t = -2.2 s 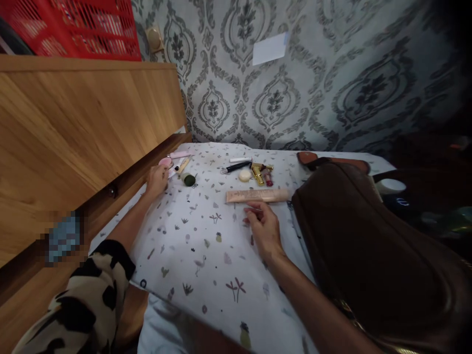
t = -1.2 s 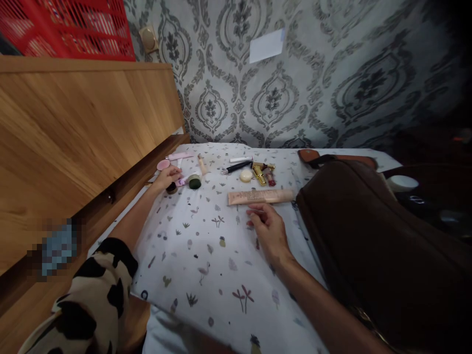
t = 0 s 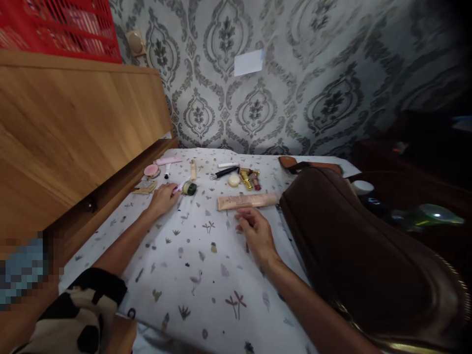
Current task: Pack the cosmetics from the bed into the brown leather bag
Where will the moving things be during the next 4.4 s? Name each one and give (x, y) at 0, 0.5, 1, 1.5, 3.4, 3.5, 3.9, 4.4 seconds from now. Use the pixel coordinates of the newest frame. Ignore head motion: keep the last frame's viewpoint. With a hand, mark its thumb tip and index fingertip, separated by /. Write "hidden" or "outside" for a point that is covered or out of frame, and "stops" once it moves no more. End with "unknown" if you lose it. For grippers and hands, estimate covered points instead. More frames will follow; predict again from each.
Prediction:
small pink tube: (180, 188) (190, 186) (190, 198) (190, 198) (190, 198) (190, 198) (190, 195) (188, 193)
small black jar: (159, 193) (159, 193) (167, 195) (177, 189) (176, 186) stops
round green jar: (190, 189) (199, 189) stops
left hand: (179, 191)/(178, 190) (184, 194)/(187, 187) (173, 197)/(171, 187) (179, 192)/(181, 185) (185, 191)/(181, 191) (186, 191)/(183, 191) (192, 201)/(186, 188) (188, 199)/(184, 190)
right hand: (238, 218)/(236, 213) (236, 219)/(235, 211) (236, 220)/(234, 212) (237, 219)/(232, 213) (230, 223)/(223, 217) (230, 223)/(223, 217) (231, 222)/(223, 217) (232, 222)/(226, 213)

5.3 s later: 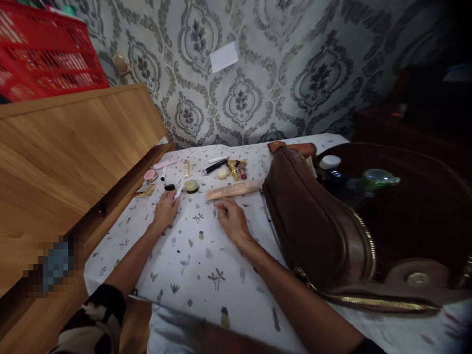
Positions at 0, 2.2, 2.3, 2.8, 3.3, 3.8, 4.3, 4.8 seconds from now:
left hand: (177, 198)/(178, 192) (151, 187)/(147, 187) (150, 189)/(147, 189) (157, 185)/(155, 180) (185, 201)/(185, 191) (219, 178)/(222, 170) (219, 172)/(217, 177) (209, 172)/(209, 169)
right hand: (221, 211)/(214, 208) (207, 226)/(201, 222) (209, 225)/(202, 221) (210, 221)/(201, 219) (209, 220)/(202, 219) (209, 220)/(201, 220) (218, 215)/(210, 209) (219, 214)/(215, 205)

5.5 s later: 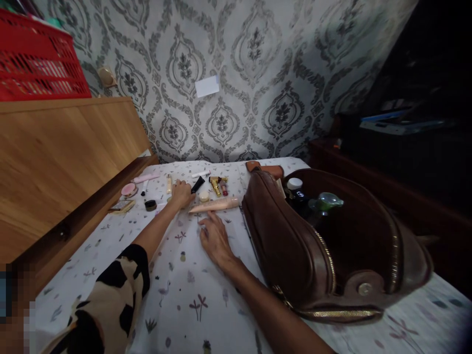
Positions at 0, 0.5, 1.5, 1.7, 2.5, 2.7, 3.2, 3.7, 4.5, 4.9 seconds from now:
black tube with silver cap: (196, 187) (186, 206) (184, 231) (189, 234) (174, 258) (177, 244) (197, 219) stops
left hand: (194, 193)/(189, 191) (176, 213)/(177, 207) (187, 233)/(192, 236) (187, 224)/(189, 211) (172, 260)/(175, 258) (179, 245)/(180, 243) (193, 233)/(189, 220) (186, 226)/(184, 227) (183, 219)/(182, 231) (182, 219)/(186, 234)
right hand: (203, 231)/(197, 224) (202, 230)/(196, 225) (200, 223)/(195, 224) (196, 228)/(195, 223) (183, 241)/(185, 248) (176, 246)/(182, 251) (192, 221)/(202, 215) (199, 213)/(206, 217) stops

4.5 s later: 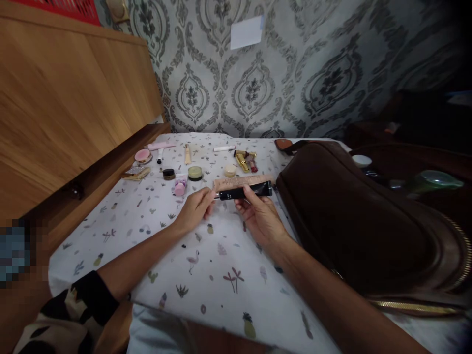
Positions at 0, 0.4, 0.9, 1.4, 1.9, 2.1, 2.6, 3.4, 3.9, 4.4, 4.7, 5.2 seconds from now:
black tube with silver cap: (242, 192) (242, 192) (241, 190) (235, 196) (224, 226) (213, 212) (209, 205) (346, 203) hidden outside hidden hidden
left hand: (217, 190)/(212, 204) (216, 189)/(215, 207) (220, 201)/(213, 205) (246, 248)/(252, 197) (220, 199)/(211, 210) (209, 191)/(197, 208) (201, 187)/(195, 202) (355, 202)/(316, 216) (439, 229)/(465, 208) (371, 231)/(454, 207) (365, 229)/(457, 208) (367, 233)/(441, 206)
right hand: (242, 184)/(243, 189) (246, 183)/(245, 189) (249, 181)/(243, 189) (234, 192)/(231, 193) (211, 207)/(217, 227) (209, 217)/(216, 224) (224, 197)/(226, 212) (357, 233)/(365, 251) unknown

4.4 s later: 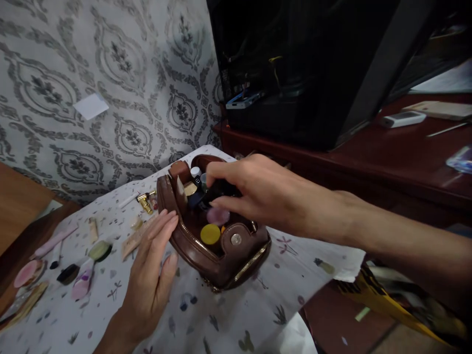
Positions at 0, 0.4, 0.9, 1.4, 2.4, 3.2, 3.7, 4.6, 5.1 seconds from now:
large peach tube: (137, 238) (137, 238) (137, 238) (137, 238) (137, 238) (137, 238) (137, 238) (150, 228) (144, 233)
left hand: (173, 250)/(179, 217) (173, 249)/(180, 217) (175, 251)/(178, 218) (175, 250)/(178, 217) (177, 249)/(179, 216) (177, 256)/(168, 221) (179, 256)/(164, 218) (136, 242)/(133, 232) (133, 247)/(132, 243)
right hand: (214, 199)/(209, 190) (189, 199)/(176, 192) (177, 191)/(173, 194) (174, 184)/(179, 193) (179, 179)/(172, 173) (175, 175)/(174, 176) (171, 206)/(162, 193) (131, 292)/(126, 284) (138, 261)/(138, 252)

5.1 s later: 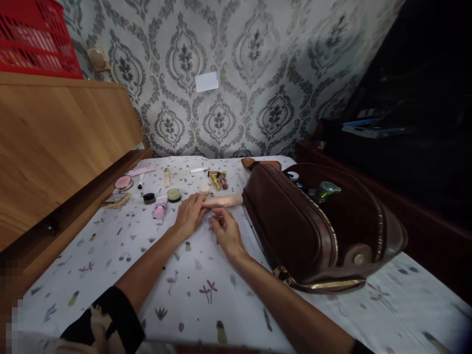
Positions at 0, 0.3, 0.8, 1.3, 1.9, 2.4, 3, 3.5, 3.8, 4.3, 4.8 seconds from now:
slim beige tube with silver cap: (167, 179) (167, 179) (167, 179) (167, 179) (168, 178) (168, 177) (152, 196) (157, 232) (156, 230) (176, 229) (178, 231)
left hand: (207, 207)/(206, 204) (207, 200)/(204, 209) (211, 187)/(222, 176) (214, 184)/(217, 179) (181, 173)/(178, 173) (167, 185)/(162, 183) (148, 201)/(147, 200) (153, 221)/(159, 217) (148, 219)/(157, 203) (170, 228)/(172, 224) (164, 236)/(168, 225)
right hand: (211, 219)/(210, 213) (212, 221)/(210, 216) (207, 225)/(203, 210) (204, 223)/(200, 214) (204, 222)/(199, 211) (204, 217)/(202, 207) (202, 218)/(200, 215) (195, 236)/(188, 231) (178, 250)/(171, 238) (190, 236)/(184, 228) (187, 233)/(186, 235)

